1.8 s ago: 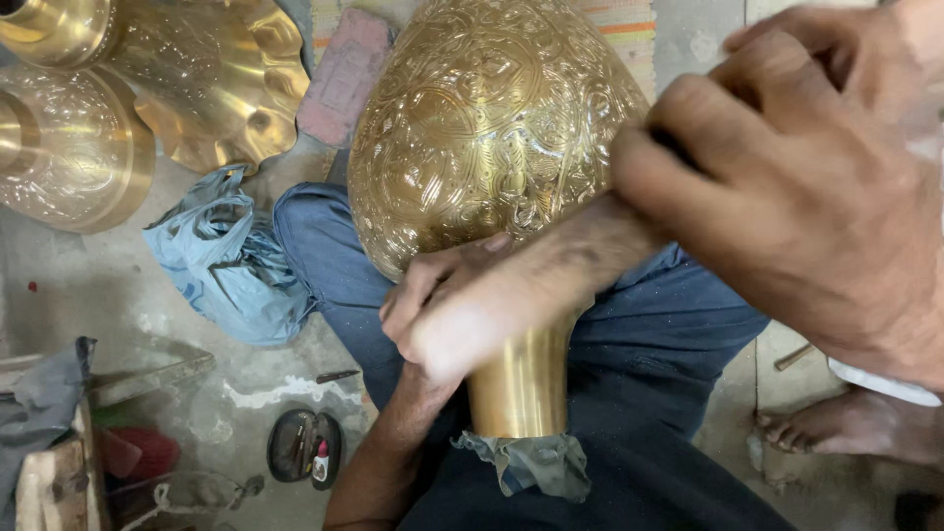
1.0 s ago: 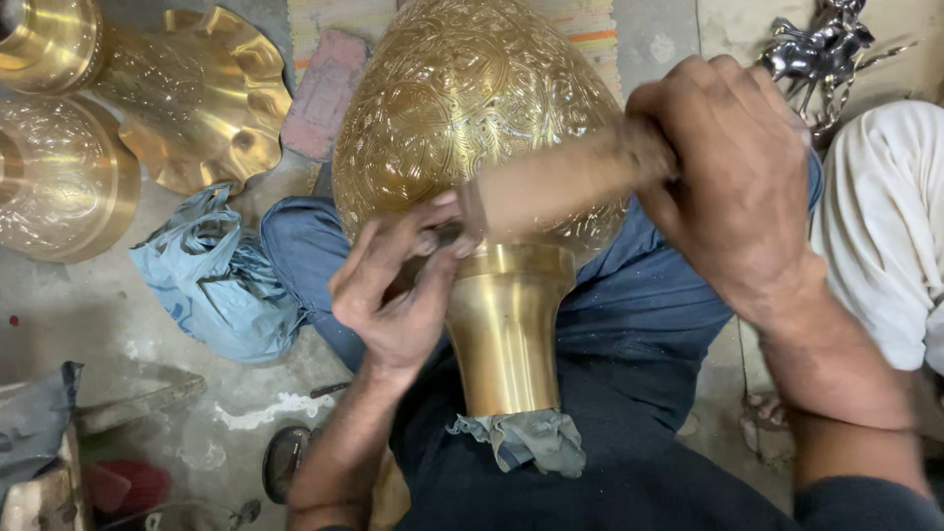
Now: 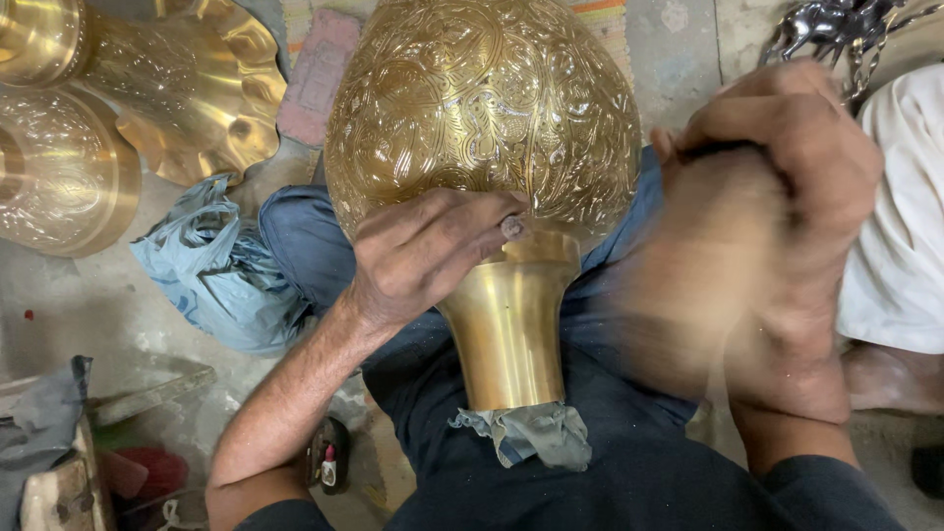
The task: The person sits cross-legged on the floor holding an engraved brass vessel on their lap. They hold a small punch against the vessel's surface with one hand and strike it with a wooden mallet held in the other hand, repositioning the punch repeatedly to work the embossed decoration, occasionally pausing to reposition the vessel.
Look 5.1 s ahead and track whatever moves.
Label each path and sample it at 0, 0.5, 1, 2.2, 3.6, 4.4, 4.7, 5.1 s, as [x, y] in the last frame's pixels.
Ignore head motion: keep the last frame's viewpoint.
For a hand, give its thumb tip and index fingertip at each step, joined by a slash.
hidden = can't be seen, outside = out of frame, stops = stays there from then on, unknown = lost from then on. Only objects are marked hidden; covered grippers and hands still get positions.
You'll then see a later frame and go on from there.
wooden mallet stick: [708, 236] [691, 229] [656, 207] [638, 180] [713, 190] [631, 178] [702, 199] [632, 186]
right hand: [687, 149]/[692, 125] [673, 148]/[690, 122] [674, 142]/[689, 120] [679, 139]/[697, 109] [684, 136]/[696, 115] [680, 142]/[687, 115] [679, 135]/[684, 98] [673, 130]/[691, 108]

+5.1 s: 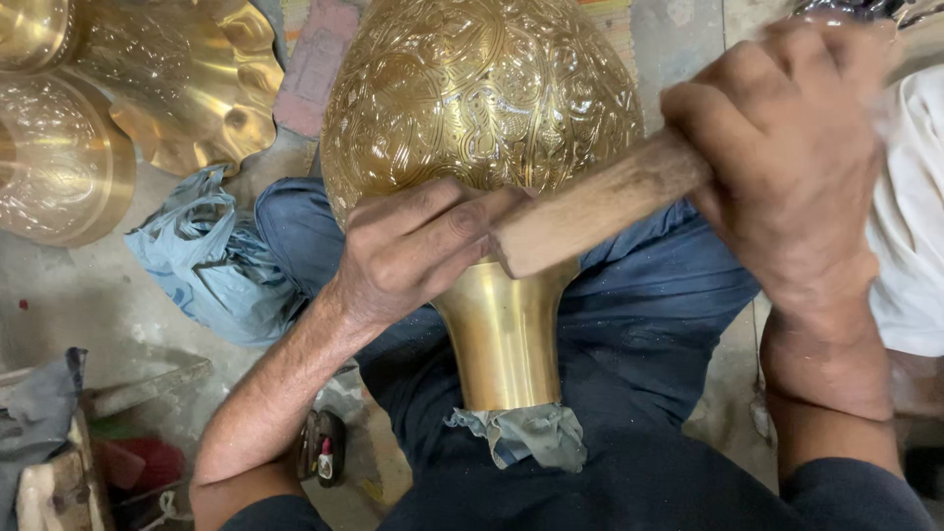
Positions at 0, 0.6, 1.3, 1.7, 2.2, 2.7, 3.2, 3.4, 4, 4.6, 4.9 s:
wooden mallet stick: [634, 186] [650, 202] [656, 194] [641, 176] [632, 182] [662, 191] [654, 189] [673, 194] [710, 183] [672, 222] [684, 140]
small metal punch: [522, 224] [521, 223] hidden hidden hidden [523, 224] [520, 229] [519, 231] [519, 221] [520, 236] [406, 186]
left hand: [512, 238]/[514, 203] [506, 230]/[509, 195] [506, 238]/[510, 213] [507, 230]/[510, 197] [509, 234]/[513, 207] [506, 236]/[511, 200] [504, 236]/[507, 212] [504, 233]/[507, 205] [512, 238]/[508, 201] [505, 239]/[505, 212] [429, 199]/[402, 180]
right hand: [677, 129]/[696, 107] [685, 139]/[694, 106] [680, 134]/[698, 110] [690, 110]/[711, 87] [660, 119]/[675, 95] [670, 126]/[688, 109] [681, 120]/[690, 98] [680, 105]/[701, 95] [659, 119]/[702, 87] [651, 141]/[686, 109] [648, 124]/[687, 92]

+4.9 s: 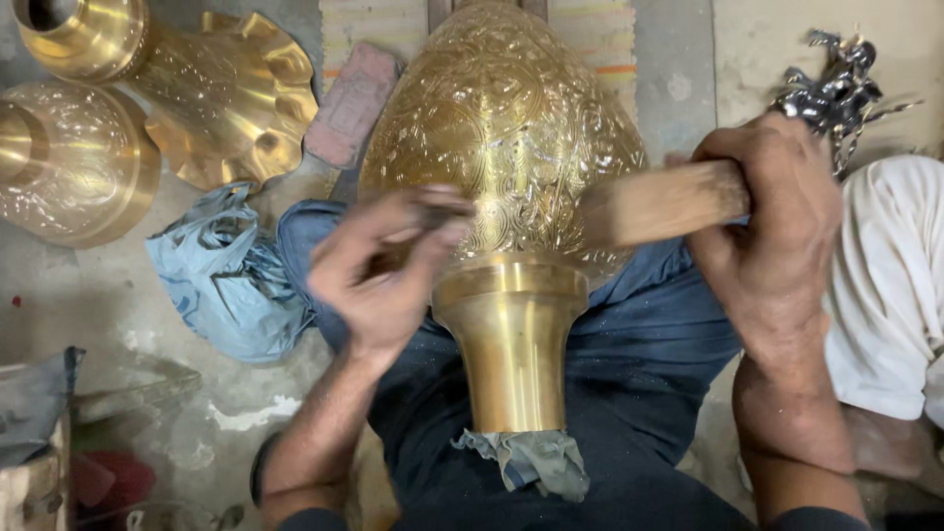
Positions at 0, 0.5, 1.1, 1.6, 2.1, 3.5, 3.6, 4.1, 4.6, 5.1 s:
wooden mallet stick: [686, 198] [614, 136] [643, 187] [791, 199] [717, 211] [670, 204] [772, 182] [797, 202] [661, 208] [626, 186]
small metal punch: [437, 215] [477, 219] [517, 221] [552, 223] [554, 225] [557, 224] [557, 224] [558, 222] [559, 233] [560, 242]
left hand: [455, 229]/[434, 210] [494, 232]/[475, 209] [532, 242]/[537, 205] [533, 243]/[543, 197] [532, 243]/[542, 200] [530, 242]/[536, 202] [528, 245]/[539, 203] [532, 245]/[550, 204] [533, 248]/[549, 208] [536, 264]/[551, 224]
right hand: [653, 182]/[690, 158] [549, 231]/[646, 121] [684, 181]/[689, 133] [682, 175]/[711, 171] [693, 166]/[702, 159] [701, 182]/[715, 164] [688, 186]/[715, 167] [678, 179]/[706, 154] [679, 193]/[709, 182] [656, 207]/[676, 181]

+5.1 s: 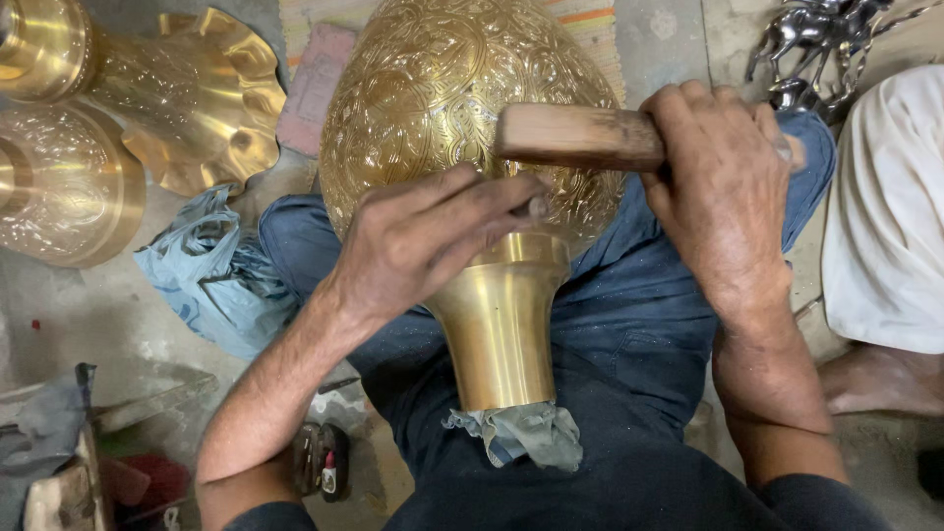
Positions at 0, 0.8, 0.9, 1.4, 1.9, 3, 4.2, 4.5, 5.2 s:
wooden mallet stick: [605, 139] [614, 200] [617, 204] [624, 195] [639, 187] [626, 186] [655, 175] [641, 182] [649, 185]
left hand: [515, 233]/[522, 189] [489, 236]/[481, 213] [493, 235]/[490, 213] [494, 231]/[499, 201] [497, 232]/[502, 200] [513, 230]/[521, 196] [519, 237]/[534, 194] [518, 229]/[538, 190] [526, 236]/[550, 194]
right hand: [640, 158]/[656, 127] [680, 158]/[681, 135] [675, 159]/[680, 135] [674, 142]/[687, 121] [663, 127]/[690, 113] [651, 132]/[674, 109] [663, 104]/[686, 93] [655, 111]/[683, 112] [655, 112]/[679, 118]

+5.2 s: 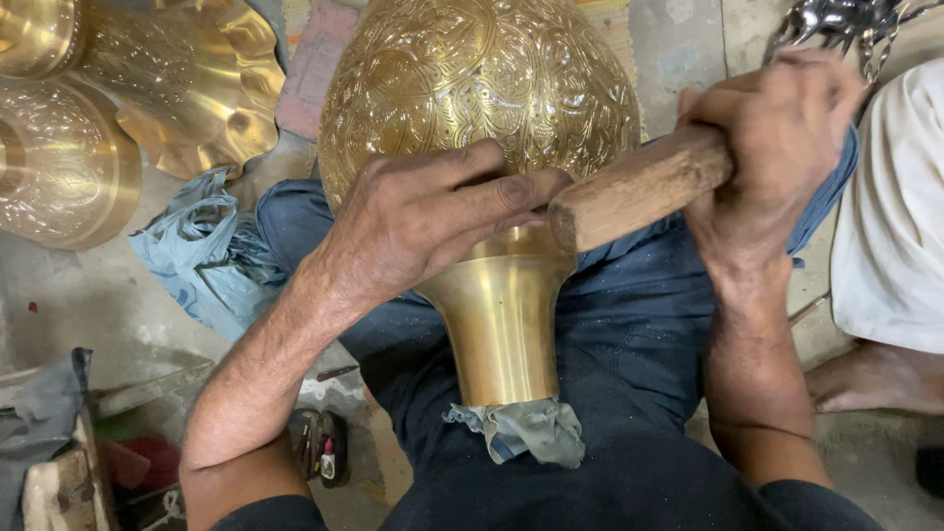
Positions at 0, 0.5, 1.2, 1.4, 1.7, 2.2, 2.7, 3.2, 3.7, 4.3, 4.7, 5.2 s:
wooden mallet stick: [661, 177] [672, 174] [667, 176] [823, 165] [760, 105] [860, 95] [771, 152] [757, 139] [683, 86] [622, 39] outside outside
small metal punch: [557, 207] [561, 207] [562, 206] [576, 203] [474, 126] [527, 183] [529, 181] [544, 183] [337, 175] [486, 133] [441, 168] [448, 170]
left hand: [532, 228]/[559, 185] [534, 225]/[565, 182] [536, 228]/[569, 178] [536, 229]/[568, 183] [504, 167]/[504, 125] [519, 205]/[517, 154] [516, 207]/[519, 158] [521, 209]/[526, 161] [354, 174]/[312, 146] [492, 174]/[473, 118] [473, 169]/[431, 157] [473, 175]/[433, 163]
right hand: [670, 100]/[696, 107] [674, 106]/[701, 112] [679, 121]/[725, 100] [732, 116]/[780, 101] [690, 111]/[723, 83] [718, 60]/[768, 20] [688, 103]/[713, 85] [687, 134]/[715, 111] [671, 87]/[703, 64] [636, 67]/outside outside outside

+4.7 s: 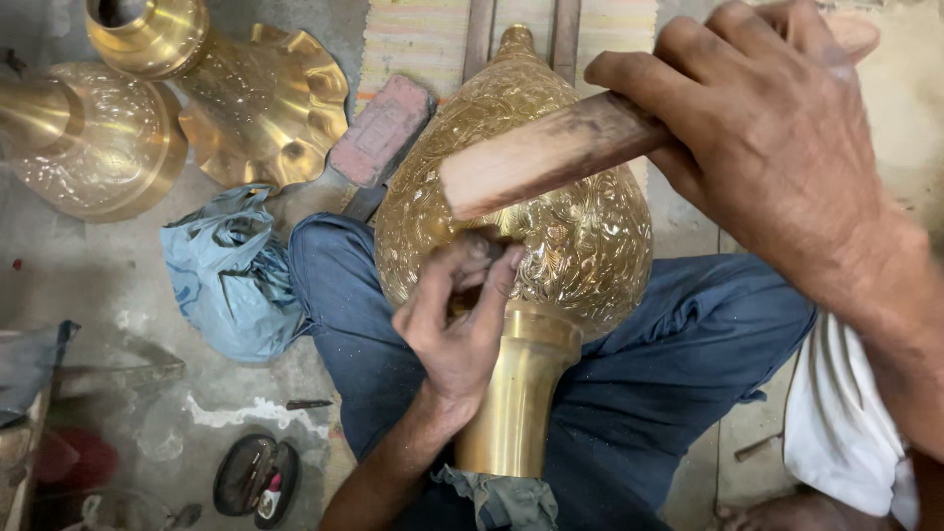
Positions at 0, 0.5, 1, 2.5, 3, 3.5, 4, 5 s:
wooden mallet stick: [597, 136] [566, 134] [577, 144] [601, 136] [614, 117] [649, 161] [644, 192] [656, 209]
small metal punch: [481, 248] [485, 250] [492, 252] [497, 247] [496, 245] [420, 229] [554, 224] [537, 238]
left hand: [507, 255]/[475, 237] [505, 258]/[474, 241] [505, 256]/[478, 234] [510, 256]/[484, 220] [511, 260]/[485, 227] [453, 233]/[433, 202] [536, 251]/[553, 215] [532, 262]/[550, 215]
right hand: [628, 148]/[609, 83] [620, 106]/[606, 55] [642, 109]/[614, 56] [657, 122]/[649, 61] [676, 139]/[672, 75] [666, 163]/[686, 130] [652, 217]/[674, 179] [680, 200]/[695, 176]

